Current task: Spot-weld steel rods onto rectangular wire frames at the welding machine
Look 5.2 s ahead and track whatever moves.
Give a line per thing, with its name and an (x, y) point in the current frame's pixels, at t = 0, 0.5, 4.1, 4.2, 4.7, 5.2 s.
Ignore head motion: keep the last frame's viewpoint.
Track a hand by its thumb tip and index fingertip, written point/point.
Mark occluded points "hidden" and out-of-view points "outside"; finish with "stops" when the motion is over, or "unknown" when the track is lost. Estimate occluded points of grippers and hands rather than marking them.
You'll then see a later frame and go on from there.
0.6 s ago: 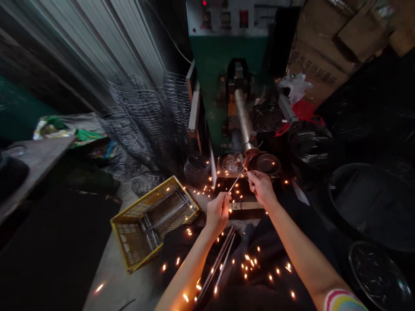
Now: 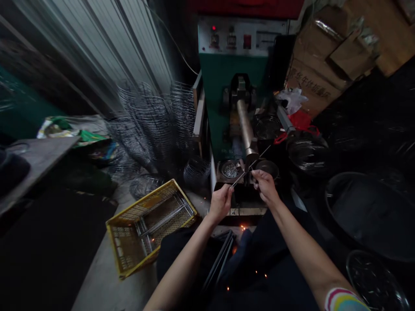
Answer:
rectangular wire frame: hidden hidden (247, 250) (245, 257) (236, 231) (240, 232)
thin steel cross rod: hidden hidden hidden hidden (313, 230) (263, 222)
left hand: (232, 190)/(233, 194) (233, 192)/(233, 198) (214, 293)/(204, 266) (206, 299)/(196, 271) (201, 289)/(188, 262) (204, 288)/(192, 259)
right hand: (252, 172)/(254, 178) (253, 200)/(254, 208) (353, 217)/(351, 212) (351, 220)/(352, 214) (315, 246)/(310, 221) (275, 274)/(265, 245)

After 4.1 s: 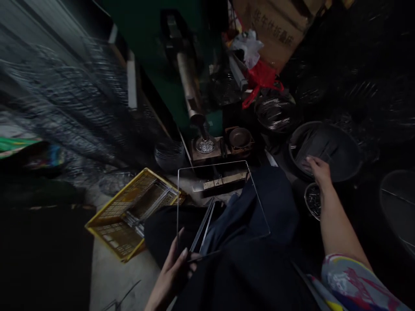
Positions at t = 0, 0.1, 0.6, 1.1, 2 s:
rectangular wire frame: (219, 207) (218, 213) (207, 196) (211, 196) (222, 190)
thin steel cross rod: hidden hidden (267, 177) (226, 182) (213, 188)
left hand: (188, 246)/(182, 230) (182, 252)/(176, 235) (178, 247)/(167, 232) (180, 245)/(170, 228) (191, 240)/(180, 220)
right hand: (307, 159)/(307, 156) (304, 162)/(306, 157) (268, 188)/(265, 170) (239, 217)/(229, 199) (228, 230)/(216, 209)

